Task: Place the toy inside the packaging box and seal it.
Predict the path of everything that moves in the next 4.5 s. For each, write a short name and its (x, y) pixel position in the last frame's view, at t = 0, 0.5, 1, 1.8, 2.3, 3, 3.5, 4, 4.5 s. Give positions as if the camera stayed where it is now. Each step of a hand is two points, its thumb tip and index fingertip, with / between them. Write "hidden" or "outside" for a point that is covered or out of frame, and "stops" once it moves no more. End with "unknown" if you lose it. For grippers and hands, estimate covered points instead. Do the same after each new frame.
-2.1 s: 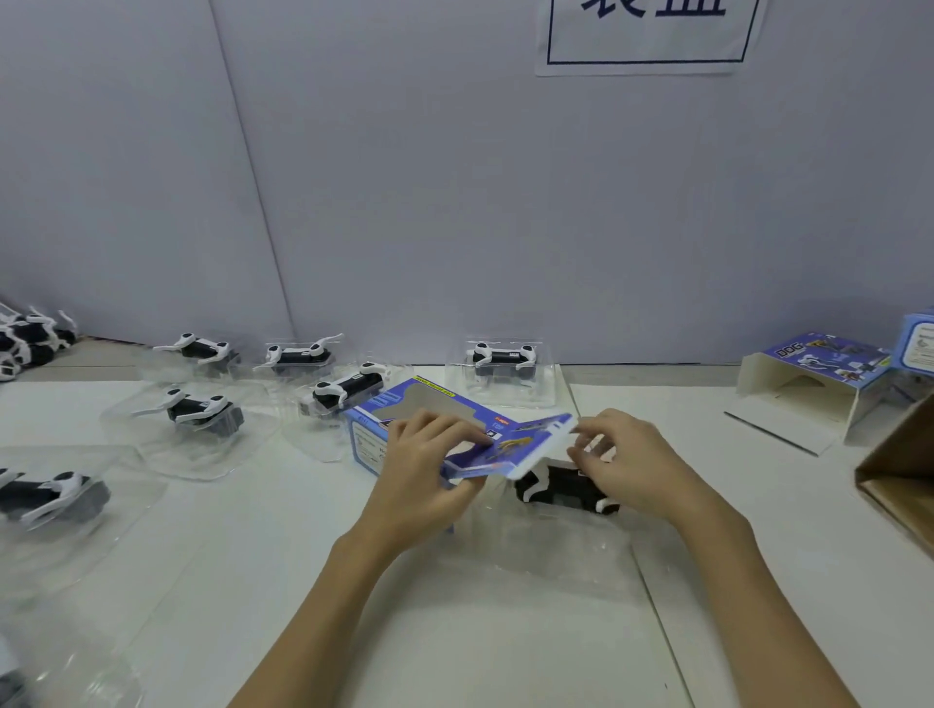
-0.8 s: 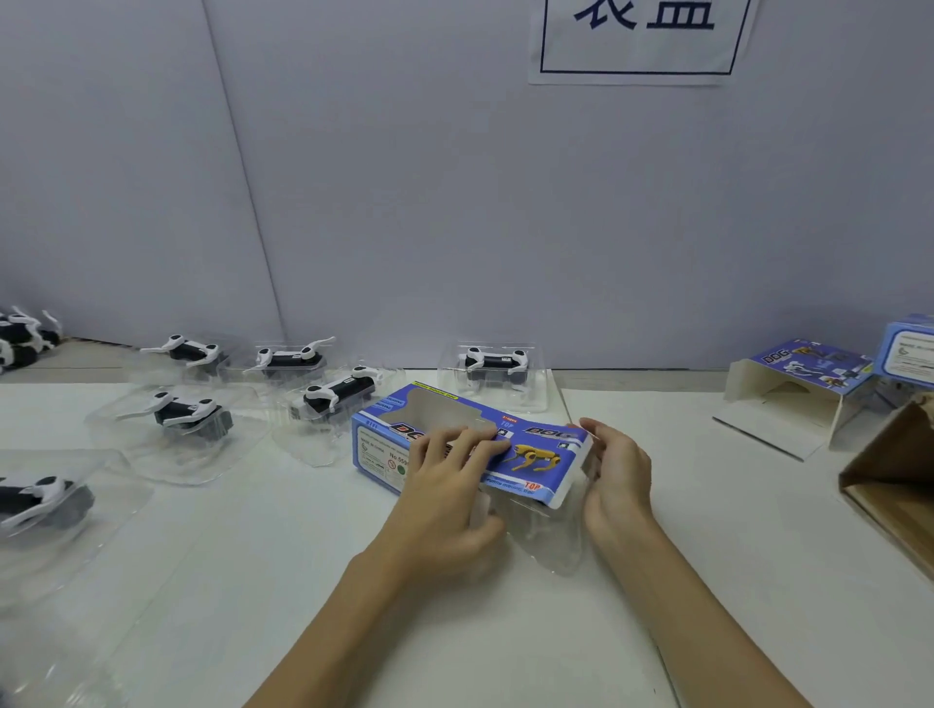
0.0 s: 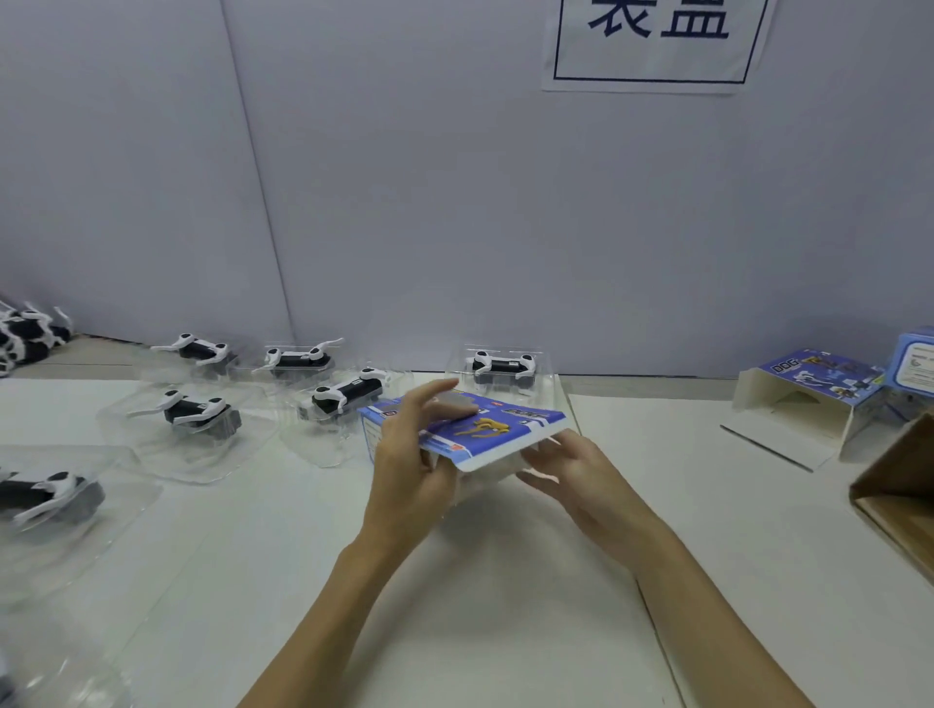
blue DOG toy box: (460, 435) (498, 431) (517, 475) (520, 480) (521, 475) (476, 415) (444, 434) (445, 455) (440, 455)
robot dog toy in clear tray: (477, 432) (515, 426) (510, 410) (518, 411) hidden hidden hidden hidden hidden
left hand: (450, 452)/(456, 387) (535, 508)/(477, 372) (473, 415)/(459, 371) (498, 410)/(494, 408) (509, 443)/(468, 394) (518, 468)/(466, 359) (483, 481)/(480, 375) (502, 509)/(509, 395) (537, 503)/(484, 381)
right hand: (524, 456)/(502, 426) (556, 403)/(552, 405) (547, 404)/(566, 343) (587, 392)/(583, 344) (569, 399)/(562, 381) (548, 406)/(547, 377) (529, 423)/(517, 375) (523, 419)/(529, 393) (519, 423)/(523, 377)

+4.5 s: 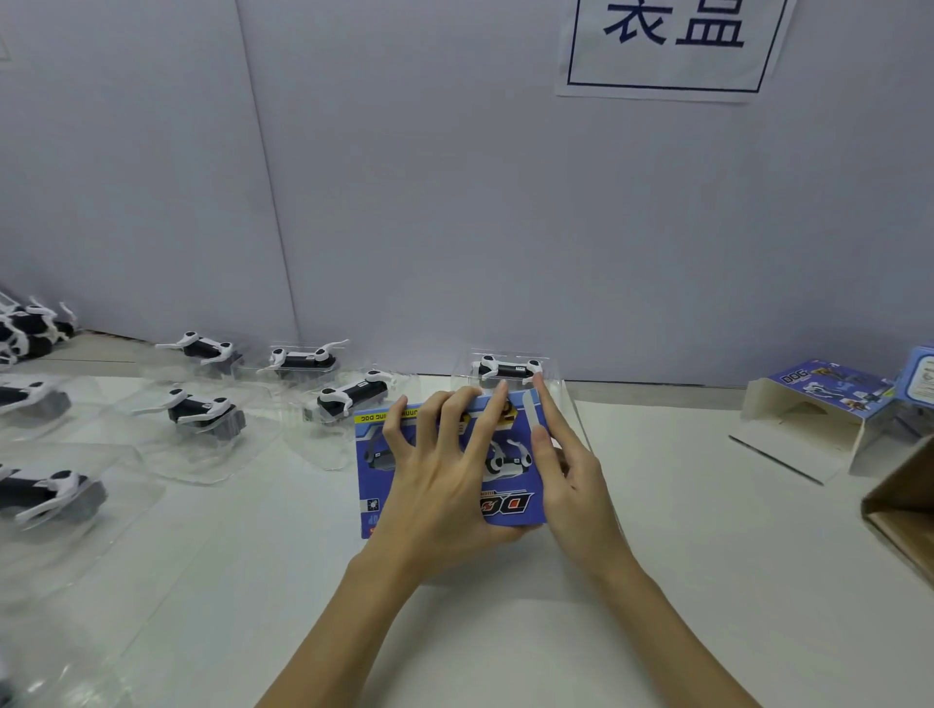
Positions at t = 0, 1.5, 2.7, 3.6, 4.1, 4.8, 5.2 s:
blue DOG toy box: (450, 461) (453, 461) (451, 449) (438, 434) (438, 439) (430, 439) (444, 452)
left hand: (548, 512)/(495, 387) (546, 502)/(496, 384) (545, 475)/(492, 375) (530, 465)/(494, 387) (516, 465)/(486, 379) (511, 453)/(450, 371) (534, 471)/(484, 379)
right hand: (529, 430)/(535, 383) (539, 423)/(530, 377) (538, 423)/(525, 375) (527, 428)/(520, 380) (495, 452)/(520, 378) (496, 450)/(509, 391) (507, 444)/(516, 388)

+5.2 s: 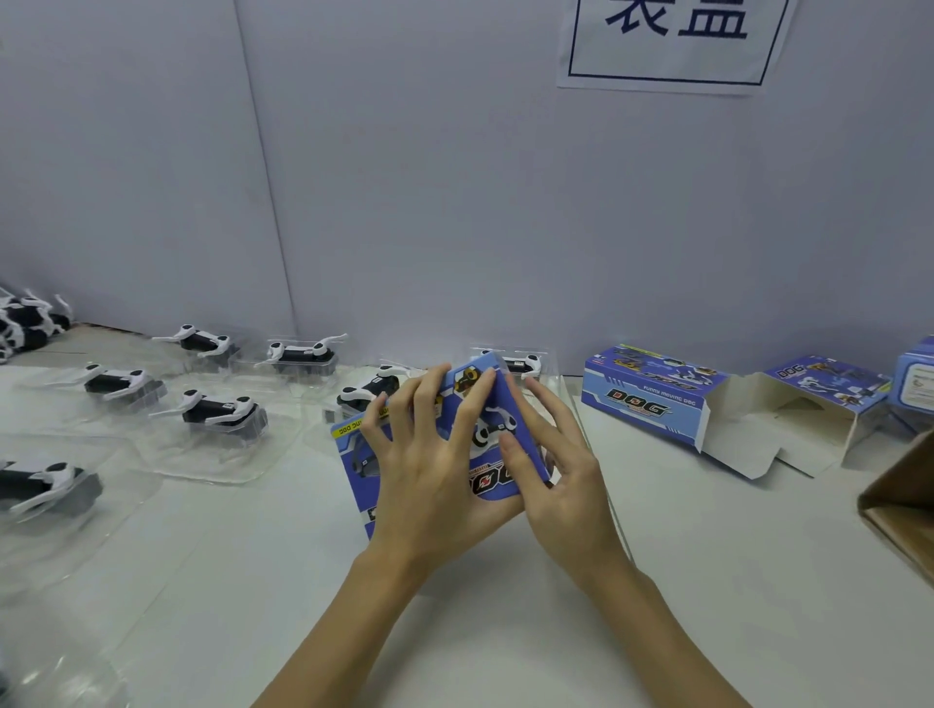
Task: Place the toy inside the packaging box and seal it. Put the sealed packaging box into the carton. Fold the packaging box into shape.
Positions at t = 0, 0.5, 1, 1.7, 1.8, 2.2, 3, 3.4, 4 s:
blue DOG toy box: (442, 445) (524, 439) (480, 444) (505, 445) (514, 413) (492, 435) hidden hidden hidden
robot dog toy in clear tray: hidden hidden (480, 451) (508, 435) (519, 405) (497, 424) hidden hidden hidden
blue DOG toy box: (655, 396) (655, 396) (655, 396) (655, 396) (655, 396) (655, 396) (655, 396) (644, 387) (547, 526)
left hand: (532, 465)/(483, 372) (473, 454)/(472, 401) (405, 381)/(426, 389) (458, 412)/(450, 394) (450, 409)/(441, 394) (436, 409)/(448, 395) (440, 412)/(485, 447) (462, 424)/(497, 462) (485, 425)/(498, 419)
right hand: (506, 438)/(514, 382) (628, 387)/(589, 377) (538, 423)/(549, 386) (580, 397)/(570, 421) (596, 391)/(587, 422) (554, 431)/(539, 472) (686, 446)/(674, 431) (691, 438)/(690, 413) (613, 394)/(598, 423)

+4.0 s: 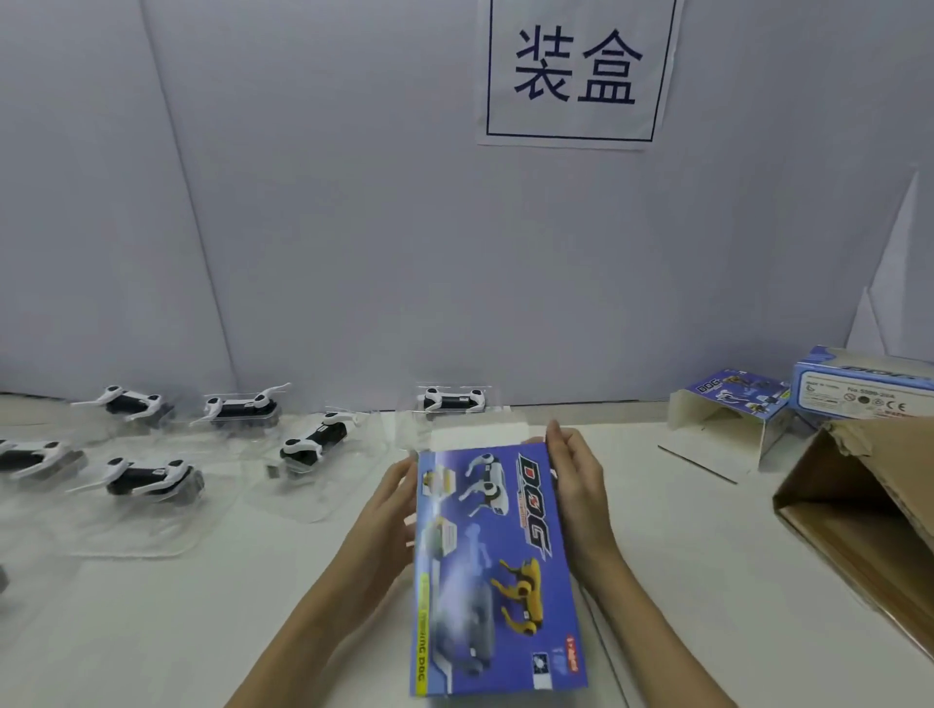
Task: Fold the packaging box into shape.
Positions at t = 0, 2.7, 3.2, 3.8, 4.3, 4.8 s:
blue DOG toy box: (493, 562) (461, 550) (450, 572) (441, 576) (466, 573) (366, 444)
left hand: (426, 469)/(442, 459) (435, 480)/(439, 483) (414, 452)/(417, 448) (410, 478)/(426, 480) (411, 465)/(433, 464) (366, 437)/(306, 407)
right hand: (545, 426)/(534, 455) (513, 446)/(525, 448) (482, 458)/(500, 473) (481, 464)/(497, 479) (499, 459)/(490, 472) (540, 443)/(549, 425)

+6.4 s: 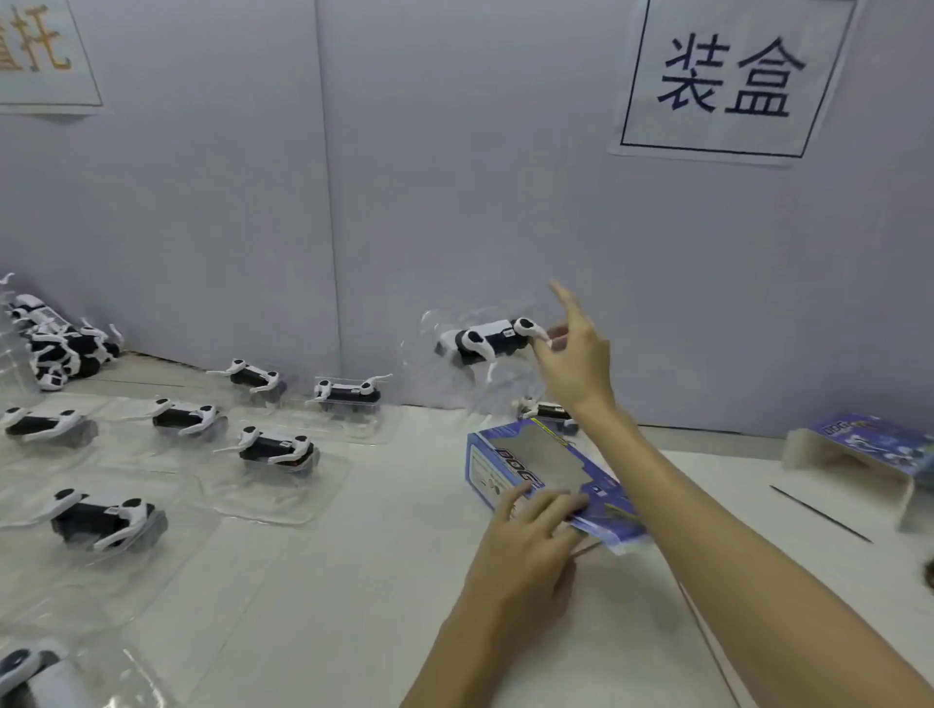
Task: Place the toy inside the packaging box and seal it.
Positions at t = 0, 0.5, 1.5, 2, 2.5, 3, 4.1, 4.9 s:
blue DOG toy box: (540, 474) (455, 459) (490, 468) (507, 474) (515, 480) (523, 491) (589, 488) (605, 537)
robot dog toy in clear tray: (490, 340) (606, 478) (619, 521) (632, 512) (625, 520) (536, 481) (582, 462) (605, 465)
left hand: (553, 551)/(575, 539) (497, 529)/(518, 455) (531, 543)/(542, 453) (536, 551)/(568, 460) (564, 558)/(590, 471) (619, 556)/(608, 475) (581, 502)/(527, 425) (590, 487)/(567, 451)
right hand: (534, 331)/(555, 282) (645, 500)/(651, 466) (658, 527)/(633, 495) (676, 527)/(659, 469) (663, 534)/(656, 486) (616, 478)/(579, 477) (669, 447)/(661, 438) (668, 452)/(638, 450)

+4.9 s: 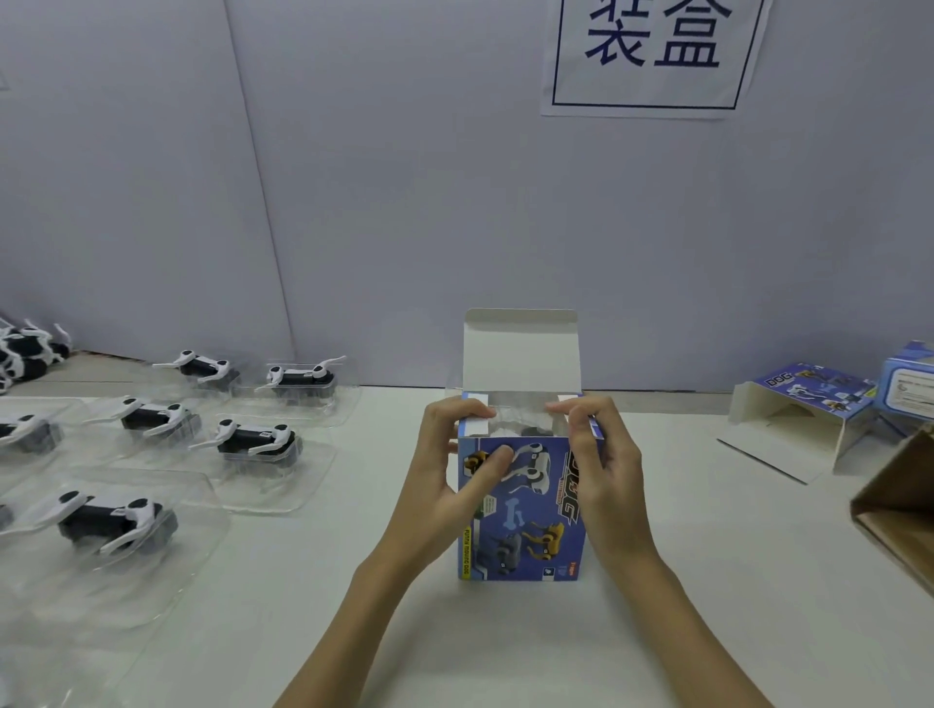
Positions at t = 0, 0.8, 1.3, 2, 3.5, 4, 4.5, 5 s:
blue DOG toy box: (521, 493) (525, 489) (519, 488) (480, 443) (453, 467) (447, 470) (442, 450) (439, 452)
left hand: (505, 445)/(488, 413) (499, 418)/(460, 376) (484, 423)/(482, 401) (531, 492)/(465, 384) (544, 517)/(491, 401) (536, 513)/(492, 403) (523, 462)/(472, 382) (518, 474)/(467, 396)
right hand: (577, 405)/(556, 407) (602, 408)/(564, 394) (559, 416)/(557, 393) (560, 417)/(553, 419) (529, 432)/(526, 378) (520, 436)/(520, 381) (523, 437)/(515, 392) (507, 452)/(510, 393)

